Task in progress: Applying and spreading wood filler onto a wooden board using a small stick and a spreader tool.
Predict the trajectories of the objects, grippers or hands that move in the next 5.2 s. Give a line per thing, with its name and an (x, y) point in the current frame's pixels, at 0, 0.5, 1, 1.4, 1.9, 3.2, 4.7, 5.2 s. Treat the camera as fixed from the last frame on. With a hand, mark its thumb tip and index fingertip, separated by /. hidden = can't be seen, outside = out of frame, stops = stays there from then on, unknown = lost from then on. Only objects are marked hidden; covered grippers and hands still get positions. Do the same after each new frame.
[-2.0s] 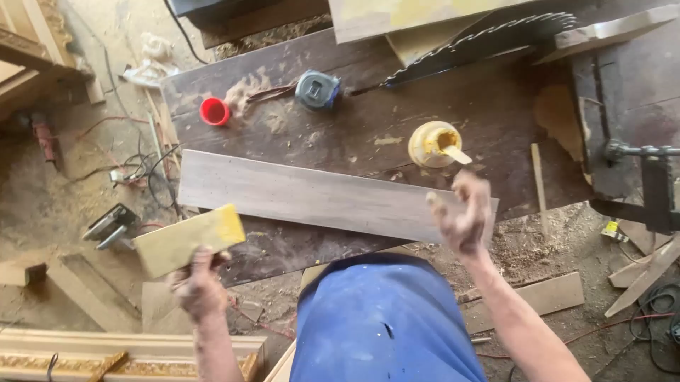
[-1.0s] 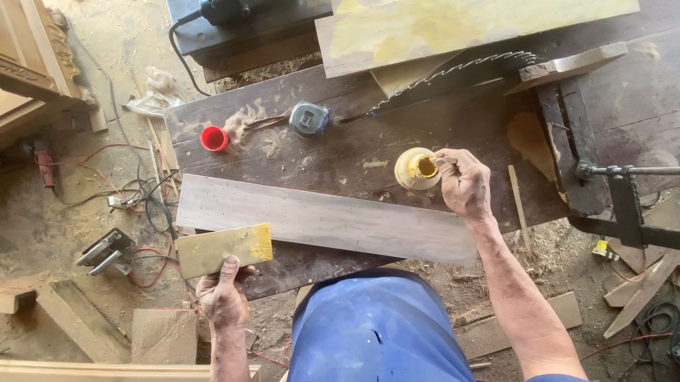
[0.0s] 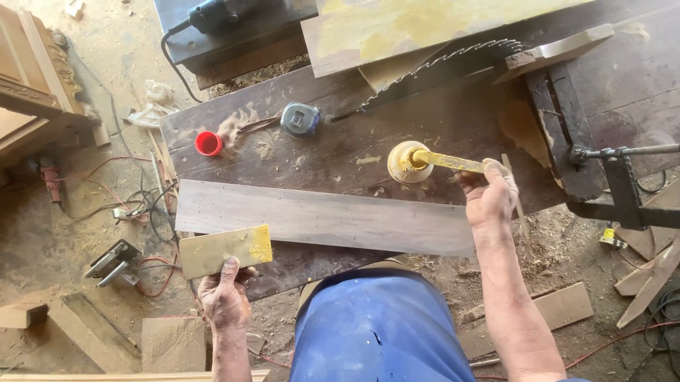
flat rectangular yellowish spreader: (225, 251) (224, 259) (199, 290) (199, 298) (215, 209) (186, 204) (210, 224) (221, 217)
small filler-coated wooden stick: (452, 162) (414, 187) (240, 195) (237, 200) (258, 207) (343, 209) stops
left hand: (234, 259)/(235, 261) (231, 265)/(229, 263) (204, 295)/(204, 292) (208, 302)/(204, 299) (222, 220)/(228, 225) (187, 218)/(189, 218) (206, 239)/(202, 225) (210, 230)/(204, 217)
right hand: (490, 166)/(486, 160) (449, 184)/(442, 182) (260, 180)/(260, 179) (264, 200)/(257, 196) (277, 212)/(264, 203) (368, 220)/(358, 208) stops

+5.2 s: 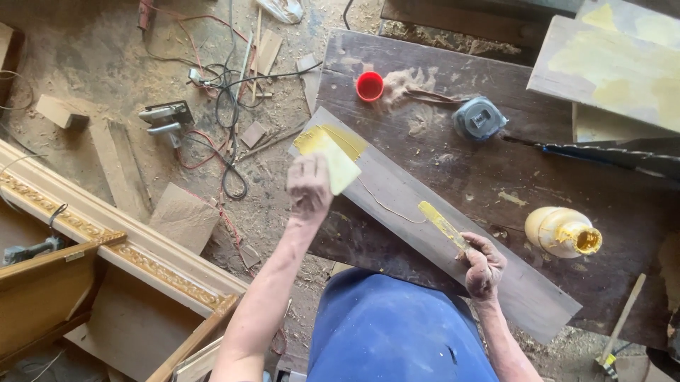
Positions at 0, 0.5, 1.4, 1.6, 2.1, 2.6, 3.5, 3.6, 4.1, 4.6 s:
flat rectangular yellowish spreader: (335, 164) (320, 165) (314, 145) (325, 152) (326, 146) (309, 137) (325, 154) (310, 144) (324, 158) (295, 136)
left hand: (317, 170)/(321, 156) (308, 179)/(311, 162) (301, 158)/(306, 146) (314, 165)/(319, 154) (317, 158)/(321, 143) (299, 146)/(303, 136) (331, 167)/(327, 169) (317, 161)/(315, 162) (334, 175)/(337, 175) (289, 138)/(304, 131)

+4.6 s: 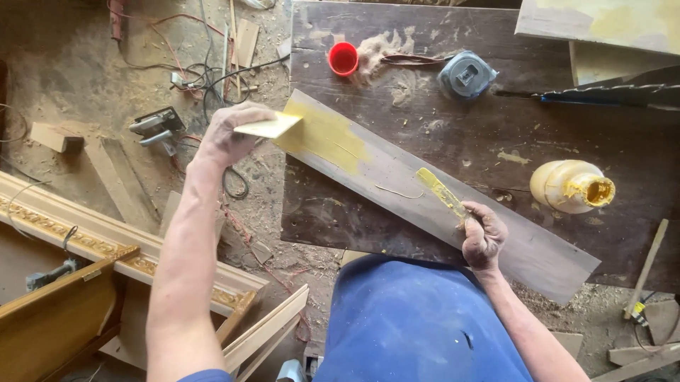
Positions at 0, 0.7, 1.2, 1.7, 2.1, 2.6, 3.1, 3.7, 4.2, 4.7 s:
flat rectangular yellowish spreader: (270, 126) (364, 195) (376, 201) (388, 197) (371, 188) (363, 173) (385, 177) (387, 182) (340, 152) (361, 150)
small filler-coated wooden stick: (443, 194) (443, 191) (443, 190) (447, 189) (444, 190) (441, 201) (430, 205) (432, 215) (476, 215) (478, 213)
left hand: (265, 130)/(278, 120) (354, 201)/(356, 187) (361, 215)/(368, 201) (380, 206)/(383, 189) (364, 199)/(363, 190) (341, 185)/(348, 181) (390, 193)/(389, 188) (390, 201)/(388, 197) (344, 171)/(341, 170) (364, 168)/(363, 180)
right hand: (467, 220)/(461, 206) (470, 218)/(465, 203) (470, 217)/(464, 202) (473, 217)/(468, 201) (470, 217)/(465, 202) (468, 222)/(461, 213) (450, 216)/(439, 207) (450, 239)/(441, 224) (504, 240)/(501, 234) (502, 238)/(500, 231)

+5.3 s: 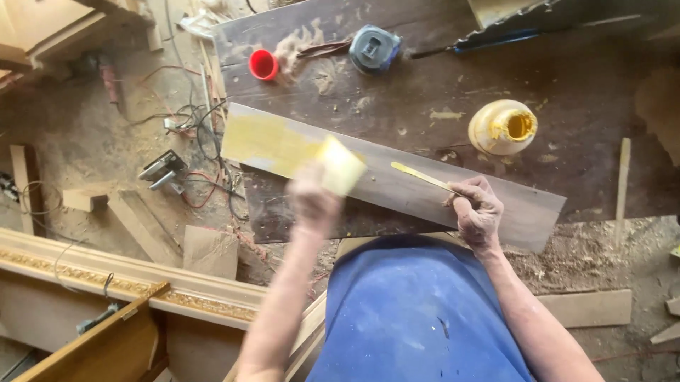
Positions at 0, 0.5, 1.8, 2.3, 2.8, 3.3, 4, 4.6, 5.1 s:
flat rectangular yellowish spreader: (338, 166) (277, 130) (312, 177) (315, 173) (326, 140) (273, 119) (295, 162) (333, 209) (301, 209)
left hand: (331, 174)/(326, 164) (286, 144)/(283, 148) (302, 176)/(314, 168) (301, 174)/(314, 164) (325, 143)/(337, 141) (275, 130)/(273, 138) (286, 158)/(293, 153) (327, 206)/(333, 199) (290, 218)/(303, 202)

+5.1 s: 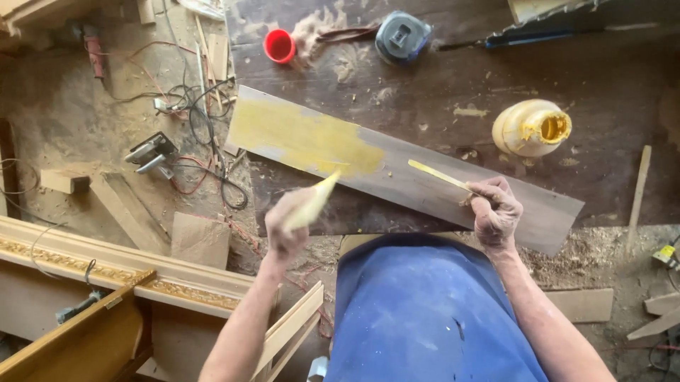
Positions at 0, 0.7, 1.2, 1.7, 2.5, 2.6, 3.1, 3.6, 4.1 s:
flat rectangular yellowish spreader: (313, 203) (336, 181) (331, 199) (356, 196) (304, 189) (255, 181) (303, 169) (222, 133) (410, 207)
left hand: (303, 212)/(315, 195) (330, 183)/(328, 176) (326, 211)/(326, 196) (344, 209)/(351, 192) (304, 201)/(294, 188) (274, 189)/(265, 180) (299, 182)/(300, 169) (203, 158)/(209, 151) (397, 216)/(409, 204)

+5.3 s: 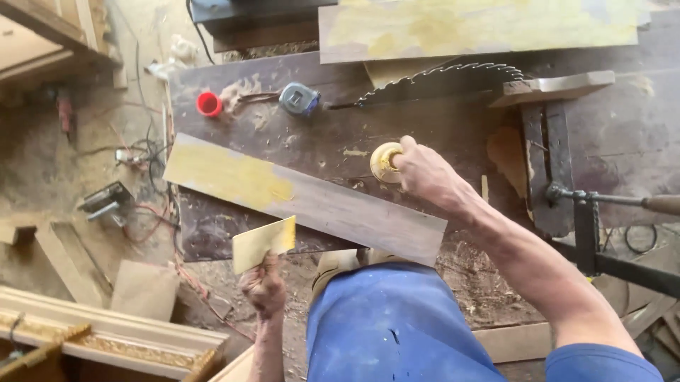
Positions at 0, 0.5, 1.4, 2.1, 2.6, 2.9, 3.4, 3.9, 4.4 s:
flat rectangular yellowish spreader: (263, 244) (269, 240) (286, 236) (282, 239) (288, 234) (287, 237) (281, 242) (300, 222) (277, 206)
small filler-coated wooden stick: (395, 160) (409, 170) (425, 181) (422, 180) (420, 181) (424, 180) (401, 195) (349, 216) (379, 214)
left hand: (270, 252)/(269, 250) (276, 248)/(271, 241) (289, 246)/(286, 239) (284, 247)/(288, 247) (292, 245)/(295, 244) (292, 248)/(293, 245) (285, 249)/(286, 245) (305, 230)/(302, 228) (284, 217)/(284, 213)
right hand: (408, 166)/(408, 174) (424, 182)/(412, 177) (449, 198)/(445, 192) (442, 187)/(439, 185) (445, 193)/(445, 190) (447, 193)/(448, 184) (425, 209)/(424, 203) (368, 221)/(367, 218) (401, 223)/(401, 220)

